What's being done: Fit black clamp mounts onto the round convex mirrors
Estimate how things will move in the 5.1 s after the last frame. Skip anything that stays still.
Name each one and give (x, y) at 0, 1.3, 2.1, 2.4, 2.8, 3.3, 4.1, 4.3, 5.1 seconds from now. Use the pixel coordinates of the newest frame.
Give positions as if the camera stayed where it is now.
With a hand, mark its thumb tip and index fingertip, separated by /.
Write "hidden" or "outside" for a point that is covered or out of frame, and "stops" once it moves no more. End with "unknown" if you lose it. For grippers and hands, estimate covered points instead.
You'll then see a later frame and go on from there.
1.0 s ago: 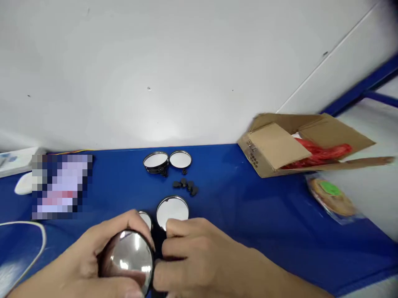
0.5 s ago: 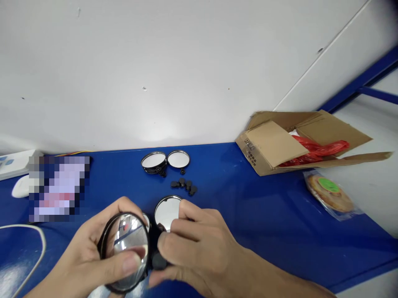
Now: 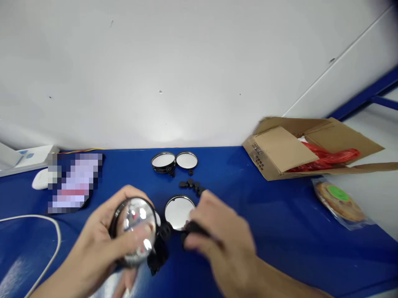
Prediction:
round convex mirror: (134, 231) (125, 197) (131, 199) (145, 206) (148, 217) (195, 154) (188, 159) stops
black clamp mount: (194, 230) (200, 197) (200, 197) (200, 197) (200, 197) (200, 197) (200, 197) hidden hidden
left hand: (148, 214)/(144, 208) (150, 190)/(138, 184) (147, 191)/(142, 185) (158, 203)/(153, 187) (167, 217)/(161, 191) (143, 189)/(140, 178) (148, 197)/(144, 184) stops
right hand: (190, 225)/(197, 234) (201, 199)/(207, 205) (199, 184)/(203, 189) (177, 222)/(174, 212) (177, 217)/(173, 212) (202, 166)/(206, 172) (193, 168)/(194, 172) (191, 175)/(191, 175) (180, 260)/(173, 195)

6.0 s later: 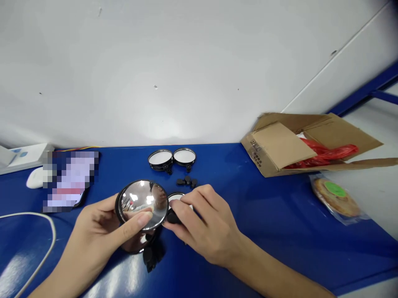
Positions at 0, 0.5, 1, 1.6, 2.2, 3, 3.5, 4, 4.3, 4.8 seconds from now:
round convex mirror: (142, 206) (132, 220) (125, 211) (116, 200) (121, 201) stops
black clamp mount: (173, 216) (177, 221) (182, 226) (183, 219) (207, 180) (205, 211) (203, 218) (198, 208) (197, 208) (197, 201)
left hand: (148, 211)/(145, 215) (160, 225)/(151, 209) unknown
right hand: (163, 221)/(170, 209) (163, 233)/(162, 230) (176, 232)/(175, 223) (172, 227)/(173, 219) (198, 179)/(197, 183) (195, 216)/(207, 216) (206, 217)/(205, 216) (195, 214)/(203, 212) (198, 217)/(189, 207) (193, 207)/(188, 203)

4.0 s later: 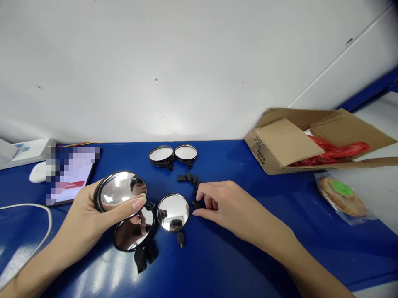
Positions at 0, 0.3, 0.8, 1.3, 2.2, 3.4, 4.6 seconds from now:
round convex mirror: (121, 193) (122, 193) (122, 193) (124, 194) (138, 204) (185, 150) (186, 150)
round convex mirror: (173, 212) (173, 212) (173, 212) (173, 212) (173, 212) (173, 212) (163, 198)
black clamp mount: (198, 204) (197, 204) (198, 198) (198, 197) hidden (194, 198) hidden
black clamp mount: (181, 238) (181, 238) (181, 238) (181, 238) (181, 238) (181, 238) (184, 214)
left hand: (150, 203)/(140, 202) (150, 203)/(140, 204) (150, 204)/(140, 203) (152, 205)/(138, 206) (147, 206)/(146, 196) (142, 188)/(142, 178) (142, 186)/(143, 179)
right hand: (195, 211)/(204, 209) (199, 213)/(189, 203) (194, 203)/(189, 199) (195, 204)/(191, 199) (169, 212)/(169, 204) (190, 157)/(195, 163) (182, 211)/(191, 225)

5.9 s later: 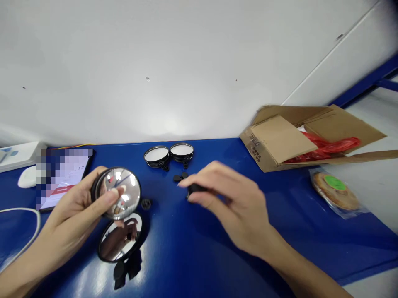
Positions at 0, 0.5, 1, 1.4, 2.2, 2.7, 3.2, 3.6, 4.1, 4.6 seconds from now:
round convex mirror: (118, 194) (120, 181) (122, 183) (123, 183) (122, 183) (121, 184) (122, 183) (121, 183) (123, 184) (130, 178)
black clamp mount: (196, 190) (179, 191) (181, 204) (181, 201) (179, 205) (187, 202) (187, 199) (201, 168) hidden hidden
left hand: (123, 193)/(122, 193) (127, 177)/(124, 181) (129, 175)/(127, 184) (131, 176)/(128, 185) (132, 175)/(129, 184) (131, 175)/(128, 185) (132, 176)/(128, 185) (132, 174)/(128, 183) (135, 176)/(129, 183) (137, 181)/(129, 173)
right hand: (185, 198)/(178, 190) (178, 194)/(176, 190) (179, 211)/(170, 209) (182, 209)/(170, 195) (173, 210)/(171, 208) (176, 212)/(180, 210) (180, 210)/(176, 200) (197, 173)/(195, 164) (187, 193)/(174, 194) (182, 192)/(172, 191)

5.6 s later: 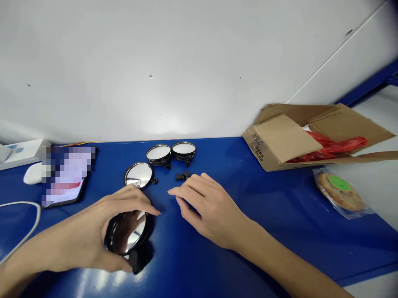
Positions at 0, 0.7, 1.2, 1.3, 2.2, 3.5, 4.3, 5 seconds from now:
round convex mirror: (131, 228) (147, 218) (121, 259) (125, 244) (141, 212) (141, 182) (141, 177) (138, 175)
black clamp mount: (142, 251) (172, 221) (179, 267) (181, 219) hidden hidden hidden hidden
right hand: (181, 196)/(171, 197) (162, 230)/(172, 224) (170, 273)/(176, 283) (174, 219)/(174, 229) (177, 199)/(172, 188) (169, 202)/(169, 190) (174, 201)/(168, 196) (174, 204)/(170, 205)

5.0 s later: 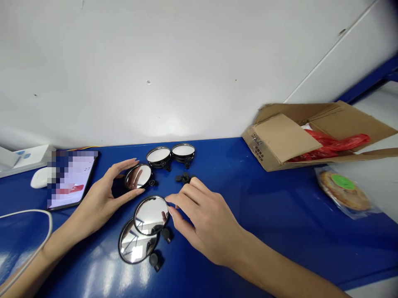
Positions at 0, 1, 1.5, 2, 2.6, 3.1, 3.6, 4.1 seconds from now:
round convex mirror: (151, 215) (151, 215) (152, 216) (149, 212) (134, 236) (127, 246) (127, 219) (118, 199)
black clamp mount: (167, 235) (167, 235) (165, 237) (170, 222) (163, 244) (171, 246) (192, 181) (195, 184)
left hand: (144, 188)/(138, 161) (145, 187)/(135, 163) (146, 187)/(136, 163) (138, 195)/(136, 163) (148, 284)/(170, 212) (135, 273)/(172, 238) (145, 222)/(157, 191) (130, 197)/(132, 172)
right hand: (173, 205)/(169, 206) (170, 209)/(171, 215) (157, 246)/(174, 234) (171, 220)/(173, 224) (149, 254)/(168, 238) (156, 262)/(179, 274) (191, 181)/(188, 184) (193, 184)/(192, 183)

